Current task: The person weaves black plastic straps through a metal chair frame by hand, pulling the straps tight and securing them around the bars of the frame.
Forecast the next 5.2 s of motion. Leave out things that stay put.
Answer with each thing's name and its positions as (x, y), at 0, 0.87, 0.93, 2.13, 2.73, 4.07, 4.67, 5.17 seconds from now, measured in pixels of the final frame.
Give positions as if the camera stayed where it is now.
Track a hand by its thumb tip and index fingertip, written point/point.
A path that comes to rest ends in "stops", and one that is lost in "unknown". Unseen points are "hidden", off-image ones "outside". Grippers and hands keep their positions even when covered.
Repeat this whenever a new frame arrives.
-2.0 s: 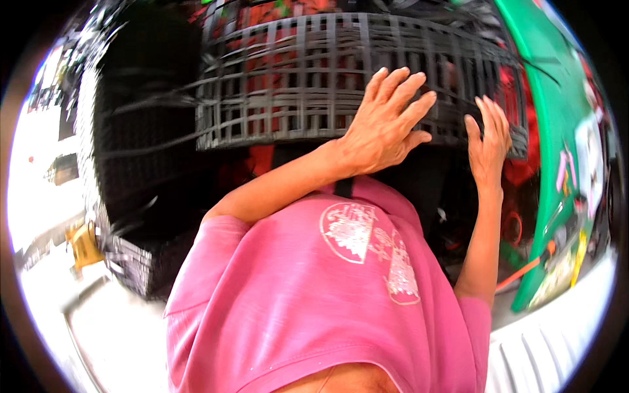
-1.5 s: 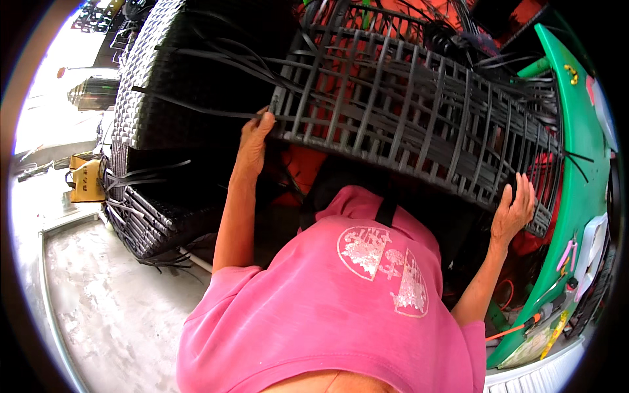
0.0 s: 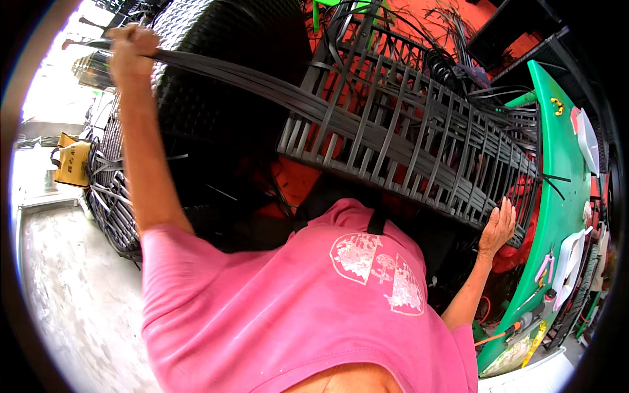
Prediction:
black metal chair frame with woven straps: (413, 128) (412, 137) (416, 134) (416, 142) (408, 139) (410, 137) (427, 155) (438, 153)
bundle of black plastic straps: (329, 114) (352, 136) (357, 131) (325, 115) (363, 135) (366, 130) (346, 144) (363, 137)
left hand: (120, 37)/(137, 39) (289, 100)/(298, 95) (287, 81)/(298, 80) (131, 6)/outside (271, 140)/(274, 138) (278, 65)/(286, 69) (219, 87)/(225, 82) (251, 73)/(274, 76)
right hand: (496, 209)/(505, 198) (495, 210)/(503, 200) (495, 209)/(503, 200) (489, 205)/(500, 195) (493, 206)/(503, 196) (492, 209)/(502, 199) (484, 202)/(497, 196) (481, 199)/(495, 194)

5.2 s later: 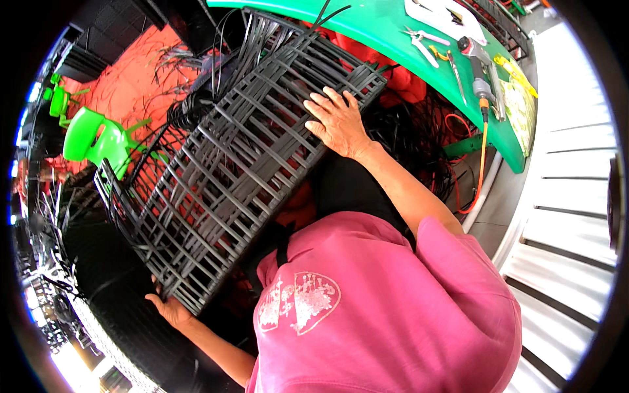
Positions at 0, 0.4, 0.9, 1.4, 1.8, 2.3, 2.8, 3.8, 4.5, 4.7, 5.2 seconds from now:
black metal chair frame with woven straps: (244, 167) (248, 155) (250, 151) (252, 149) (258, 147) (246, 161) (219, 181) (210, 202) (206, 210) (213, 204) (217, 199)
bundle of black plastic straps: (231, 211) (226, 205) (226, 202) (222, 204) (222, 200) (239, 208) (222, 222) stops
bundle of black plastic straps: (206, 157) (206, 157) (206, 157) (206, 157) (206, 157) (206, 157) (206, 157) (206, 157) (186, 183) (189, 183) (194, 184)
left hand: (147, 297)/(155, 278) (143, 309)/(149, 291) (133, 293)/(139, 278) (143, 293)/(145, 289) (140, 295)/(142, 290) (154, 306)/(161, 309) (163, 263)/(148, 268) (157, 262)/(139, 245) (144, 241)/(132, 242) (142, 252)/(134, 245) (184, 275)/(186, 270)
right hand: (308, 125)/(309, 103) (304, 129)/(306, 105) (302, 130)/(305, 105) (301, 131)/(304, 106) (302, 130)/(305, 106) (305, 117)/(306, 90) (230, 158)/(214, 142) (206, 186)/(183, 174) (181, 181)/(169, 171) (182, 181)/(172, 174) (184, 185)/(174, 178)

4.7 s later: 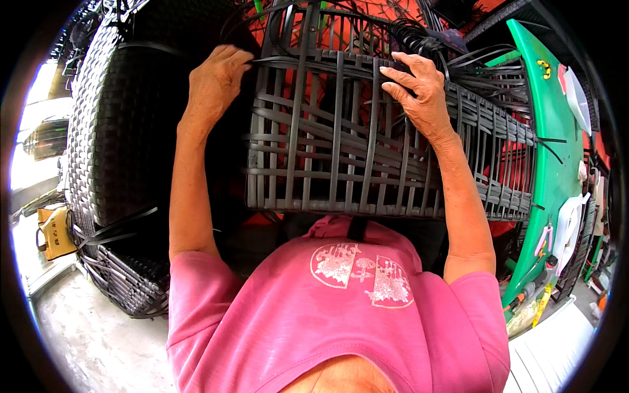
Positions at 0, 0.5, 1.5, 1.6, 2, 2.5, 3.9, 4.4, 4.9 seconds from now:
black metal chair frame with woven straps: (378, 136) (387, 139) (403, 143) (402, 143) (393, 143) (397, 138) (429, 135) (421, 119) (429, 121)
bundle of black plastic straps: (329, 67) (326, 70) (331, 70) (327, 70) (330, 71) (342, 63) (403, 73) (403, 73) (421, 76)
left hand: (247, 67)/(250, 52) (231, 120)/(236, 118) (226, 6)/(224, 10) (216, 55)/(218, 58) (220, 163)/(227, 168) (228, 124)/(238, 128) (225, 111)/(228, 116) (222, 117)/(224, 122) (222, 115)/(223, 120)
right hand: (384, 86)/(385, 69) (381, 90)/(381, 73) (381, 90)/(381, 74) (378, 89)/(379, 73) (380, 90)/(381, 72) (373, 85)/(376, 67) (520, 205)/(526, 211) (525, 129)/(515, 132) (548, 156)/(545, 149)

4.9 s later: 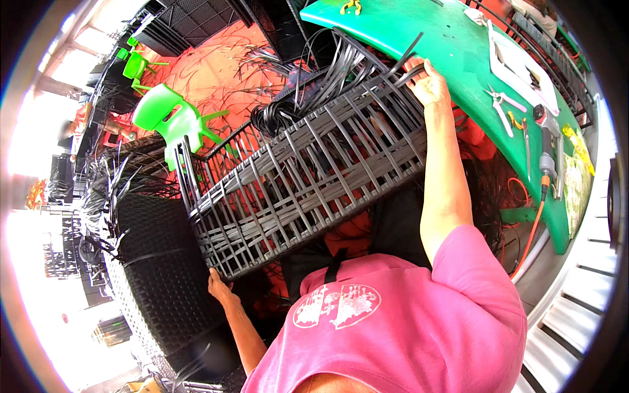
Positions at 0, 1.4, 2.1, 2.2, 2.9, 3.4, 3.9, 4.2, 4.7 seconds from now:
black metal chair frame with woven straps: (305, 172) (288, 185) (270, 195) (271, 196) (252, 208) (260, 211) (294, 197) (302, 188) (308, 183)
bundle of black plastic straps: (280, 147) (261, 159) (250, 167) (248, 168) (236, 173) (248, 170) (267, 158) (278, 151) (282, 149)
left hand: (210, 267)/(217, 269) (194, 227)/(201, 228) (179, 225)/(207, 216) (179, 228)/(206, 216) (169, 232)/(171, 219) (169, 227)/(174, 230) (176, 223)/(183, 219) (180, 224)/(187, 220) (178, 228)/(186, 224)
right hand: (425, 59)/(419, 58) (405, 94)/(404, 102) (413, 91)/(412, 99) (412, 91)/(413, 100) (408, 90)/(410, 98) (420, 86)/(412, 96) (440, 88)/(422, 94) (457, 94)/(439, 94) (459, 73)/(466, 87)

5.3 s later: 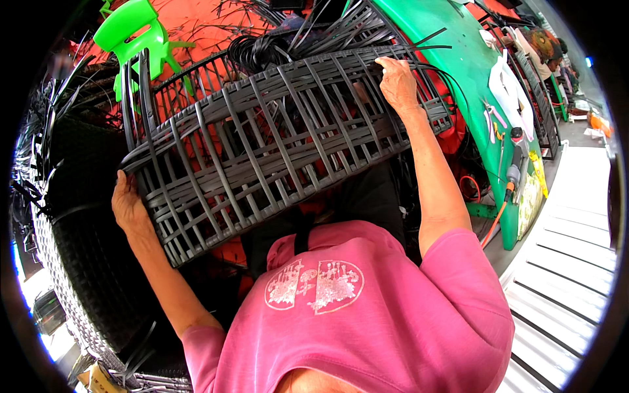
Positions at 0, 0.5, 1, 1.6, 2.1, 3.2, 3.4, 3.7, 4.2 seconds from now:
black metal chair frame with woven straps: (280, 138) (279, 137) (270, 140) (253, 143) (250, 141) (255, 144) (269, 135) (288, 132) (288, 129)
bundle of black plastic straps: (255, 93) (252, 95) (231, 101) (201, 117) (209, 115) (231, 103) (243, 99) (263, 91) (268, 87)
right hand: (386, 71)/(377, 60) (392, 80)/(385, 74) (281, 96)/(274, 90) (222, 124)/(218, 117) (168, 159)/(157, 158) (184, 155)/(182, 138) (181, 158)/(180, 143) (178, 159)/(177, 140) (175, 163)/(172, 144)

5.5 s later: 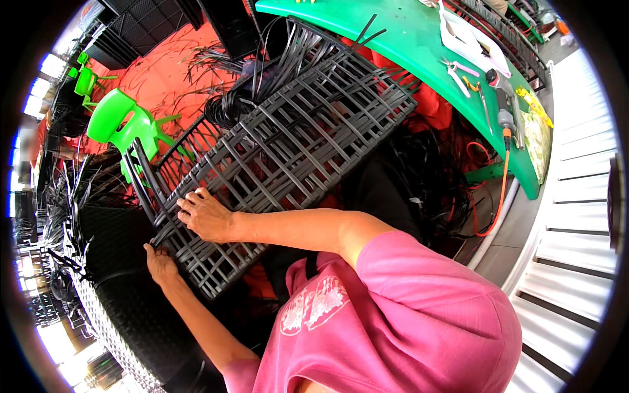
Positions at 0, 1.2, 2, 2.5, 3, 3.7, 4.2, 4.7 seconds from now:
black metal chair frame with woven straps: (275, 157) (279, 164) (289, 152) (291, 150) (290, 157) (268, 169) (273, 164) (277, 161)
bundle of black plastic straps: (246, 133) (268, 128) (251, 135) (251, 132) (265, 130) (239, 151) (243, 142) (248, 136)
left hand: (143, 244)/(154, 237) (141, 245)/(149, 243) (141, 242)/(150, 239) (142, 242)/(149, 241) (149, 236)/(156, 235) (162, 251)/(170, 260) (214, 172)/(212, 167) (234, 150)/(231, 152)
right hand: (191, 224)/(182, 213) (395, 44)/(403, 51) (411, 85)/(399, 83) (409, 79)/(396, 75) (367, 74)/(363, 73) (352, 78)/(364, 77) (363, 82)/(360, 78) (355, 77)/(352, 76)

